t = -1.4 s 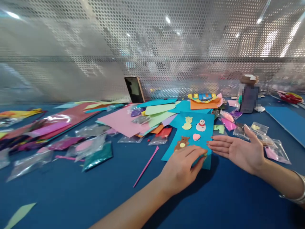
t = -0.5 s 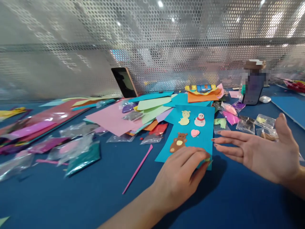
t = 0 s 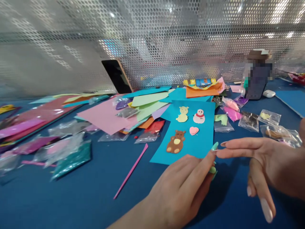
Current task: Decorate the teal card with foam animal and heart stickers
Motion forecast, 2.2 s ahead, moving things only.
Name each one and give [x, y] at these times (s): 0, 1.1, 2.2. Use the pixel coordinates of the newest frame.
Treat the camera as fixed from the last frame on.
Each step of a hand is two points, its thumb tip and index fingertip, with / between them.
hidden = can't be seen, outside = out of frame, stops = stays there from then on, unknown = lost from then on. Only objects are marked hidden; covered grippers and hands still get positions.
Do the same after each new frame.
small light green clay piece: [213, 170] [213, 174] [205, 159]
left hand: [209, 175]/[217, 154] [210, 179]/[223, 161] [205, 159]/[208, 158]
right hand: [298, 110]/[222, 149] [286, 139]/[220, 161] [233, 141]/[218, 149]

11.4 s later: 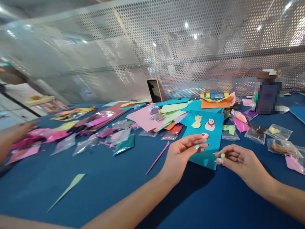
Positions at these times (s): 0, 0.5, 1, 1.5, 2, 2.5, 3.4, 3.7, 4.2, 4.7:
small light green clay piece: [223, 155] [222, 160] [220, 164] [219, 170] hidden hidden [218, 174] [218, 167] [219, 171] [217, 169]
left hand: [202, 147]/[203, 137] [220, 170]/[223, 158] [222, 172]/[227, 168] [213, 166]/[221, 166] [218, 178]/[217, 189] [217, 175]/[216, 182] [215, 172]/[214, 182] [216, 170]/[214, 177] [224, 179]/[215, 182] [221, 176]/[212, 184]
right hand: [218, 159]/[218, 157] [215, 162]/[215, 172] [215, 169]/[218, 179] [216, 173]/[224, 187] [214, 196]/[221, 193] [214, 195]/[219, 193] [214, 189]/[222, 186] [215, 180]/[220, 181] [218, 168]/[223, 181] [217, 169]/[220, 176]

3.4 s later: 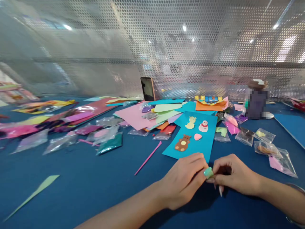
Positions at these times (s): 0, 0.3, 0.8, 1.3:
small light green clay piece: [210, 174] [210, 167] [211, 171] [209, 168]
left hand: [207, 171]/[206, 181] [208, 169]/[206, 176] [215, 178]/[206, 181] [212, 175]/[204, 183]
right hand: [206, 188]/[213, 185] [207, 180]/[211, 180] [210, 168]/[214, 181] [210, 168]/[212, 176]

